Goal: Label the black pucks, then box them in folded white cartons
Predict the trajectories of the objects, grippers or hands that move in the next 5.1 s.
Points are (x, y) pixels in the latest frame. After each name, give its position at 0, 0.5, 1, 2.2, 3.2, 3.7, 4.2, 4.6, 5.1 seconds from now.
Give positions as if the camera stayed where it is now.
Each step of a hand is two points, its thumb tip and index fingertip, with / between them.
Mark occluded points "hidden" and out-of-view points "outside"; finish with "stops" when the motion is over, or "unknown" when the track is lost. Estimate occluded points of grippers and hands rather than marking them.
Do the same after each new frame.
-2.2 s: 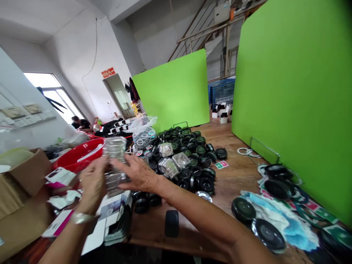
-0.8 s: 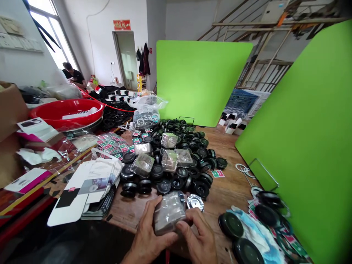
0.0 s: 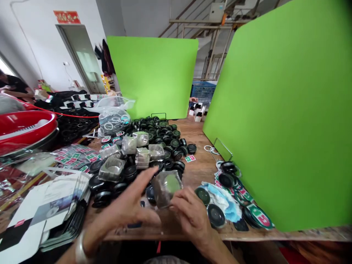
stack of clear plastic trays: (167, 188) (156, 214) (156, 217) (154, 216) (151, 216) (161, 207) (159, 207) (149, 196) (163, 207)
clear plastic tray: hidden hidden hidden hidden hidden (190, 173) (194, 157) stops
left hand: (156, 204)/(153, 166) (158, 225)/(151, 202) (161, 223)/(155, 199) (158, 221)/(151, 199) (158, 226)/(155, 203) (156, 208)/(151, 192) (160, 212)/(154, 197) (147, 197)/(143, 187) (163, 211)/(159, 197)
right hand: (175, 204)/(169, 208) (157, 217)/(157, 212) (159, 220)/(156, 214) (155, 213)/(153, 207) (155, 213)/(151, 220) (182, 190)/(181, 186) (159, 204)/(156, 206) (193, 186)/(191, 194) (160, 204)/(157, 207)

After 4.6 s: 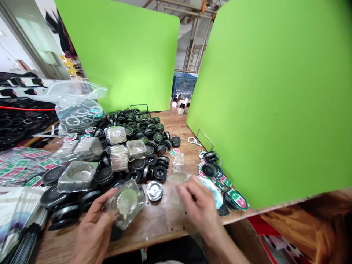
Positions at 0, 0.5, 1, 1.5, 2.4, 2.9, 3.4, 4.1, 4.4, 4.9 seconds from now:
stack of clear plastic trays: (127, 204) (144, 214) (147, 212) (142, 213) (143, 213) (143, 210) (143, 215) (131, 209) (137, 219) (137, 220)
left hand: (124, 206)/(120, 193) (145, 220)/(140, 202) (145, 221)/(138, 199) (132, 214)/(130, 201) (139, 221)/(139, 208) (146, 232)/(139, 205) (142, 228)/(138, 208) (130, 215)/(125, 198) (143, 229)/(140, 207) (136, 222)/(135, 204)
right hand: (178, 185)/(176, 194) (141, 213)/(137, 216) (157, 207)/(154, 203) (159, 208)/(154, 218) (151, 222)/(145, 229) (139, 221)/(136, 223) (139, 221)/(134, 222) (183, 180)/(179, 174) (137, 224)/(133, 226) (148, 216)/(143, 225)

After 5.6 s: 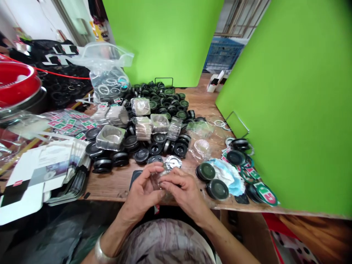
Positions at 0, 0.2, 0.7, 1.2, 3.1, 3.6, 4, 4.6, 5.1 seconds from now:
stack of clear plastic trays: (163, 183) (163, 183) (163, 182) (146, 182) hidden hidden hidden hidden hidden
blue and white cloth: (227, 175) (227, 175) (227, 175) (227, 175) (215, 183) (337, 238) (286, 219) (215, 192) (207, 184)
shiny black puck: (173, 164) (173, 164) (173, 164) (173, 164) (208, 211) (183, 170) (184, 161) stops
black puck: (205, 172) (205, 172) (205, 172) (205, 172) (205, 172) (205, 172) (207, 171) (200, 203) (193, 169)
left hand: (165, 192)/(162, 172) (165, 189)/(163, 174) (163, 190)/(162, 175) (148, 203)/(159, 194) (196, 196)/(198, 191) (187, 181)/(191, 168) (209, 177)/(218, 164) (207, 197)/(204, 196) (183, 161)/(190, 159)
right hand: (163, 183)/(156, 184) (164, 184)/(155, 187) (163, 188)/(156, 191) (204, 159)/(202, 148) (224, 188)/(226, 201) outside unknown

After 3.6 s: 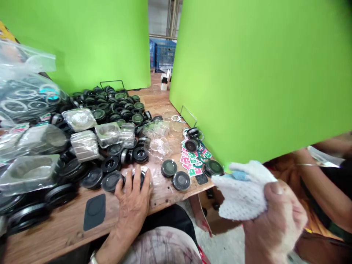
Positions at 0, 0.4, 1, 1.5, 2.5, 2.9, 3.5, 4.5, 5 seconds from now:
blue and white cloth: (245, 191) (209, 192) (156, 195) (161, 185) (165, 192) stops
shiny black puck: (137, 180) (133, 173) stops
black puck: (169, 168) (169, 167) (149, 212) (134, 180) (162, 158) (159, 156) (157, 159) stops
black puck: (213, 169) (213, 169) (213, 169) (213, 169) (213, 169) (213, 169) (211, 166) (203, 156) (176, 142)
clear plastic tray: hidden hidden hidden hidden hidden hidden (171, 142) (173, 144) (174, 148)
left hand: (150, 187)/(151, 172) (171, 173)/(177, 158) (159, 200)/(159, 199) (129, 172)/(140, 166) (167, 162)/(164, 152) (165, 162)/(161, 153) (173, 156)/(174, 158) (180, 142)/(178, 140) (159, 140)/(169, 137)

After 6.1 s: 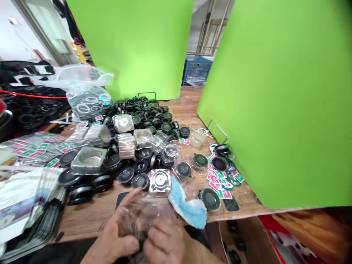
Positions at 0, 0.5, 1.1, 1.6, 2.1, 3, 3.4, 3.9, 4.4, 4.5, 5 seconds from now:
black puck: (210, 199) (210, 199) (210, 199) (210, 199) (210, 199) (207, 196) (178, 188) (135, 197) (134, 189) stops
black puck: (140, 182) (139, 183) (101, 200) (116, 196) (108, 200) stops
black puck: (220, 163) (220, 163) (220, 163) (220, 163) (220, 163) (220, 163) (220, 163) (220, 163) (222, 161) (222, 163) (176, 206)
clear plastic tray: (142, 218) (93, 221) (97, 218) (116, 199) (107, 202) stops
clear plastic tray: (171, 151) (171, 151) (171, 151) (172, 153) (148, 224) (141, 196) (140, 196) (135, 198) (134, 191) stops
left hand: (139, 231)/(136, 190) (101, 220)/(96, 206) (112, 221)/(85, 203) (120, 203)/(115, 190) (145, 238)/(141, 207) (151, 205)/(142, 188) (141, 212)/(137, 198) (133, 210)/(133, 193) (153, 210)/(155, 195) (167, 210)/(168, 195) (188, 225)/(187, 191)
right hand: (151, 244)/(147, 241) (132, 194)/(137, 179) (98, 216)/(101, 198) (171, 162)/(171, 162) (152, 216)/(154, 221) (208, 208)/(205, 187) (180, 195)/(183, 174) (137, 213)/(139, 201) (222, 163)/(230, 156) (221, 170)/(230, 159) (202, 225)/(193, 211)

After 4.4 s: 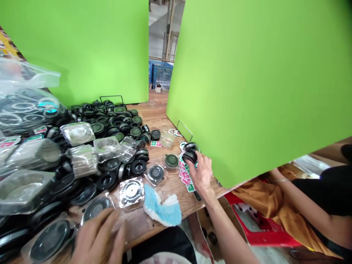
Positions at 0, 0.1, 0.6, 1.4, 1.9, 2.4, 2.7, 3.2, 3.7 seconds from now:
blue and white cloth: (162, 208) (162, 208) (162, 212) (162, 226) (180, 186) stops
black puck: (190, 157) (189, 160) (148, 216) (141, 231) (127, 232) (102, 251) (112, 241) (161, 211) (162, 210)
clear plastic tray: (168, 140) (168, 140) (168, 140) (168, 140) (168, 140) (170, 158) (161, 206) (163, 212) (164, 212)
white rings: hidden hidden (159, 211) (193, 160) stops
left hand: (120, 230)/(121, 211) (136, 224)/(137, 207) (155, 234)/(156, 196) (151, 241)/(144, 216) (128, 214)/(140, 226) (94, 239)/(98, 225) (109, 230)/(113, 221) (162, 222)/(163, 197) (165, 218)/(171, 197)
right hand: (189, 160)/(195, 151) (188, 166)/(194, 155) (170, 227)/(160, 217) (158, 239)/(161, 247) (176, 163)/(181, 160) (178, 156)/(176, 164) (168, 199)/(170, 206) (174, 192)/(173, 187) (187, 198)/(183, 194)

